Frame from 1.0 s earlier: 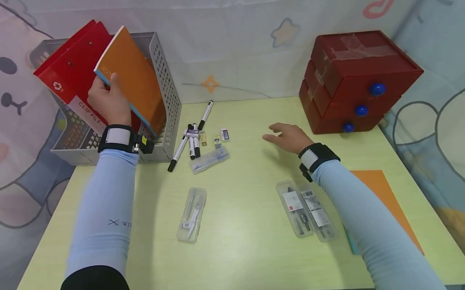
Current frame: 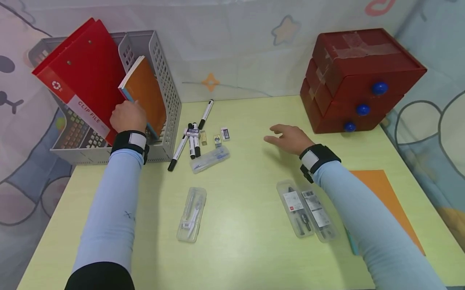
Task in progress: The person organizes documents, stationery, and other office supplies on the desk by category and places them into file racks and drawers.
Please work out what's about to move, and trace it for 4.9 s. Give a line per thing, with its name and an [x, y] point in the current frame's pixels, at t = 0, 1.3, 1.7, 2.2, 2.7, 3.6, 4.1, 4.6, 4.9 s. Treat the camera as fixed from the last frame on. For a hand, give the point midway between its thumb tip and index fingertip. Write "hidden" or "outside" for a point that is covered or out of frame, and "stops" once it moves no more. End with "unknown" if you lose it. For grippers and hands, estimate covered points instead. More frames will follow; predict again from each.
orange notebook with blue spine: [386, 202] [386, 202] [386, 202] [386, 202] [370, 208] [368, 202] [364, 196] [349, 166] [336, 149]
left hand: [150, 112] [204, 124] [208, 136] [208, 136] [211, 135] [214, 136] [214, 136] [217, 137] [222, 138]
right hand: [271, 135] [295, 138] [316, 141] [352, 170] [359, 171] [368, 164] [366, 152] [355, 120] [350, 103]

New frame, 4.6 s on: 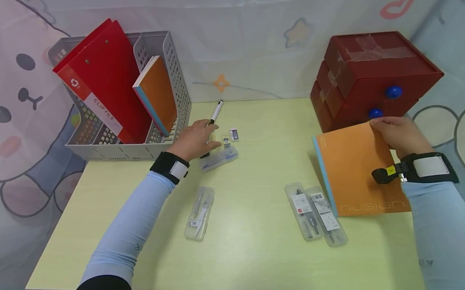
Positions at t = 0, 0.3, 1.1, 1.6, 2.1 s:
orange notebook with blue spine: [360, 170] [348, 153] [273, 151] [263, 144] hidden
left hand: [226, 137] [231, 138] [251, 142] [245, 130] unknown
right hand: [367, 123] [363, 105] [298, 110] [297, 113] unknown

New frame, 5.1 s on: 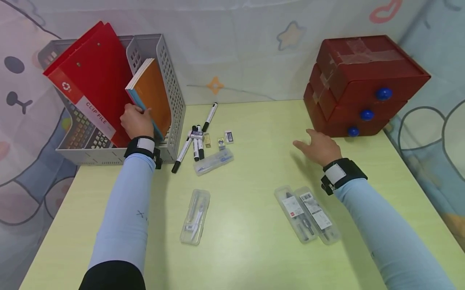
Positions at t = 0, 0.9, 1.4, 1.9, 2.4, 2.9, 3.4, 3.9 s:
red drawer with blue knob: [384, 91] [384, 91] [384, 91] [384, 91] [384, 91] [389, 97] [395, 105] [398, 110]
left hand: [159, 111] [184, 119] [206, 137] [211, 145] [212, 149] stops
right hand: [301, 138] [308, 138] [329, 135] [362, 122] [373, 107] [382, 115] [386, 122] [390, 125]

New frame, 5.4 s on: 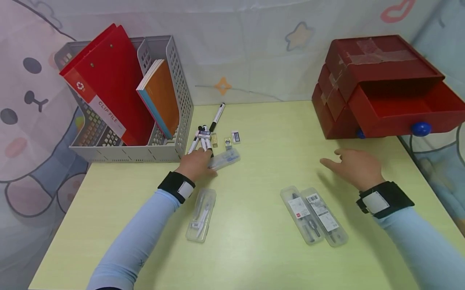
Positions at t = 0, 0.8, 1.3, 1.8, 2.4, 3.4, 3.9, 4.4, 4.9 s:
clear plastic case with blue compass: [222, 160] [229, 161] [244, 165] [250, 167] [252, 166] [284, 129] [340, 86] [381, 86] [386, 94]
left hand: [221, 164] [226, 164] [238, 164] [245, 166] [248, 163] [222, 160] stops
right hand: [327, 159] [295, 154] [273, 157] [263, 165] [264, 166] [294, 137] [345, 103] [387, 103] [387, 100]

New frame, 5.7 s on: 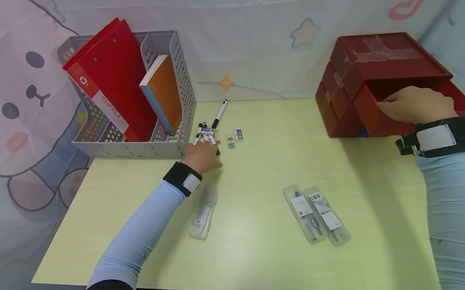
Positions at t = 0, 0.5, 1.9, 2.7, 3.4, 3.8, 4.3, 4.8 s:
clear plastic case with white label: [203, 212] [203, 212] [203, 212] [203, 212] [203, 214] [221, 183] [225, 178] [240, 175]
left hand: [226, 159] [225, 159] [223, 163] [222, 176] [220, 194] [232, 182] [224, 180] [237, 175]
right hand: [379, 112] [378, 117] [321, 123] [298, 153] unknown

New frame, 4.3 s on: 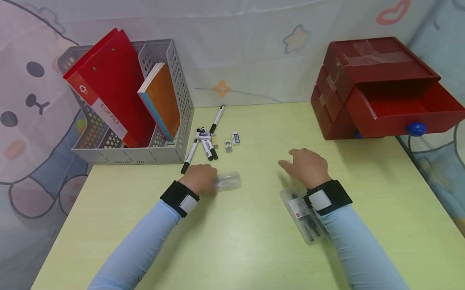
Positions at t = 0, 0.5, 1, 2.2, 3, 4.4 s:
clear plastic case with white label: [223, 181] [238, 178] [245, 178] [281, 143] [342, 95] hidden
left hand: [222, 184] [235, 178] [244, 175] [219, 164] stops
right hand: [287, 158] [263, 167] [256, 175] [290, 149] [350, 108] unknown

